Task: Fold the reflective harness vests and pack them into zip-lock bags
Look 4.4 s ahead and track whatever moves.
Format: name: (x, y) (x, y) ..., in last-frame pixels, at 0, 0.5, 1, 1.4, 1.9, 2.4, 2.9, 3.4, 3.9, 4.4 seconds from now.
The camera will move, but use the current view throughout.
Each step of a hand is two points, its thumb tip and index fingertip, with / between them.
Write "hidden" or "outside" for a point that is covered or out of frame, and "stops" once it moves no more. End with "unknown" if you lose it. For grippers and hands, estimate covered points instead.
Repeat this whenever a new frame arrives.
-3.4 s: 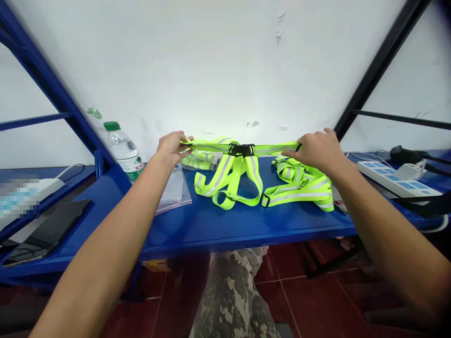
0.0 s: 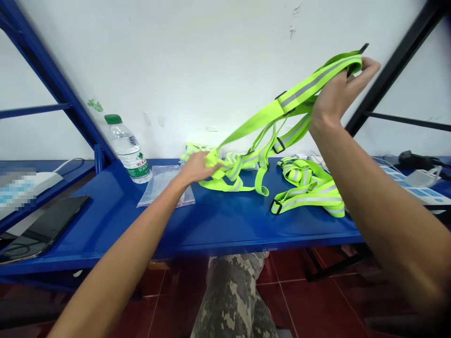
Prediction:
neon yellow reflective harness vest: (271, 127) (238, 163) (231, 165) (232, 143) (231, 184) (238, 172) (230, 165) (230, 146) (237, 149) (237, 144)
left hand: (223, 170)/(214, 168) (209, 145)/(201, 139) (221, 142)/(217, 136) (204, 111)/(200, 111) (244, 156)/(239, 135) (226, 181)/(215, 159) (218, 143)/(223, 146) (218, 128)/(218, 124) (211, 144)/(208, 134) (193, 120)/(186, 121)
right hand: (337, 72)/(338, 62) (267, 150)/(269, 139) (219, 214)/(218, 179) (242, 157)/(242, 160) (238, 164)/(238, 168) (245, 156)/(244, 162) (239, 181)/(238, 183) (265, 174)/(266, 171) (282, 141)/(288, 134) (303, 129)/(304, 122)

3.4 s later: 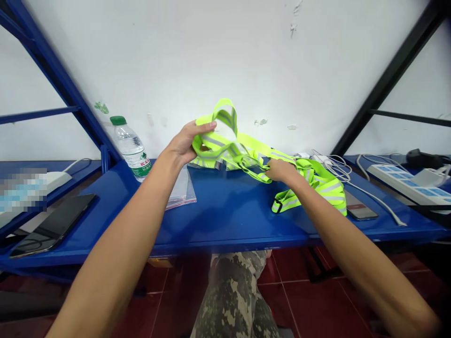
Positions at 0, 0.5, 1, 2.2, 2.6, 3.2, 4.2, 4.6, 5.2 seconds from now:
neon yellow reflective harness vest: (231, 146) (238, 149) (238, 143) (232, 167) (231, 160) (252, 149) (243, 165) (240, 173) (241, 179)
left hand: (219, 128)/(218, 123) (212, 143)/(209, 134) (194, 120)/(188, 121) (227, 144)/(225, 145) (213, 132)/(214, 139) (203, 137)/(205, 137) (202, 138)/(205, 131) (204, 149)/(207, 144) (193, 139)/(194, 142)
right hand: (267, 173)/(268, 170) (283, 140)/(289, 133) (304, 128)/(305, 121) (262, 174)/(262, 167) (263, 166)/(261, 150) (315, 110)/(315, 104) (309, 132)/(315, 112) (293, 153)/(284, 152) (278, 161)/(290, 165)

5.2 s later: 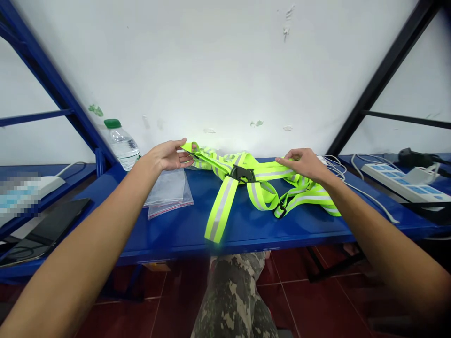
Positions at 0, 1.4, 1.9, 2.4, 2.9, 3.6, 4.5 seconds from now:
neon yellow reflective harness vest: (238, 180) (240, 158) (241, 180) (241, 178) (236, 190) (248, 159) (249, 107)
left hand: (189, 142)/(191, 144) (191, 167)/(194, 164) (233, 207)/(230, 173) (221, 205)/(229, 183) (223, 163)/(232, 146) (226, 168)/(230, 152) (202, 94)/(201, 73)
right hand: (274, 162)/(286, 166) (289, 169)/(283, 161) (253, 207)/(251, 189) (256, 200)/(257, 196) (224, 171)/(224, 156) (266, 140)/(267, 139) (339, 83)/(331, 83)

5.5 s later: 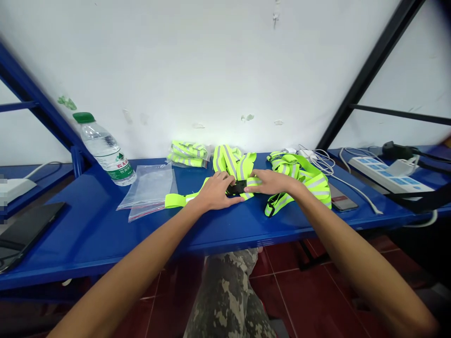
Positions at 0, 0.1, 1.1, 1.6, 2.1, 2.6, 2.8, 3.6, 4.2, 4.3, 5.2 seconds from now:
neon yellow reflective harness vest: (235, 173) (236, 173) (241, 176) (238, 174) (235, 175) (234, 173) (235, 173) (250, 188) (230, 156) (225, 131) (222, 136)
left hand: (245, 200)/(234, 188) (244, 199)/(235, 186) (235, 196)/(240, 176) (231, 195)/(235, 183) (236, 194)/(236, 180) (241, 199)/(231, 188) (239, 199)/(231, 188) (193, 168)/(185, 160) unknown
right hand: (246, 190)/(250, 180) (248, 194)/(251, 182) (248, 140)/(252, 146) (241, 143)/(245, 157) (250, 168)/(245, 169) (239, 188)/(238, 182) (242, 198)/(237, 183) (320, 123)/(307, 131) (287, 136)/(286, 144) (273, 147)/(279, 149) (242, 122)/(251, 119)

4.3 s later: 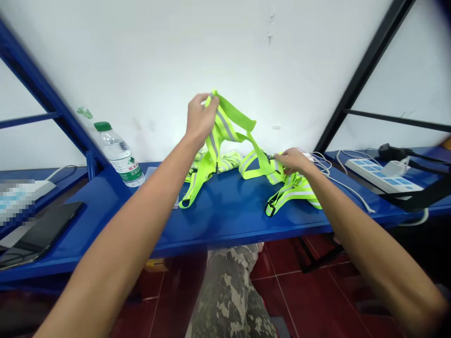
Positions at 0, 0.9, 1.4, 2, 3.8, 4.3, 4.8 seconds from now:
neon yellow reflective harness vest: (225, 136) (222, 141) (226, 131) (242, 143) (241, 100) (216, 139) (226, 169)
right hand: (270, 150)/(275, 152) (241, 129)/(249, 125) (245, 126)/(245, 126) (244, 76)/(254, 76) (295, 28)/(305, 16) (263, 76)/(262, 80) (244, 146)/(250, 141)

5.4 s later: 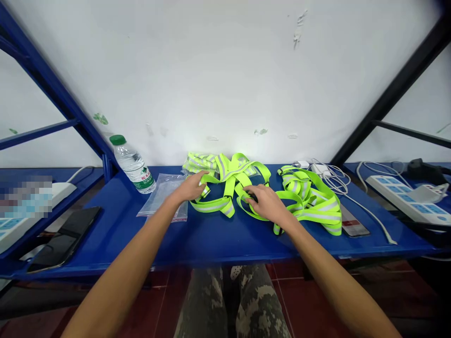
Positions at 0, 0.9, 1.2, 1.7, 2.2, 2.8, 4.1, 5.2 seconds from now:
neon yellow reflective harness vest: (233, 182) (236, 184) (236, 184) (239, 186) (239, 184) (238, 196) (238, 205) (238, 167)
left hand: (209, 185)/(212, 172) (197, 169)/(199, 165) (220, 187)/(219, 181) (224, 188)/(226, 173) (226, 173)/(227, 165) (241, 174)/(247, 164) (241, 202)/(249, 173) (193, 131)/(187, 127)
right hand: (248, 200)/(244, 191) (265, 203)/(256, 198) (269, 205)/(260, 197) (263, 184)/(260, 178) (260, 175)/(260, 174) (252, 170)/(249, 169) (242, 177)/(240, 173) unknown

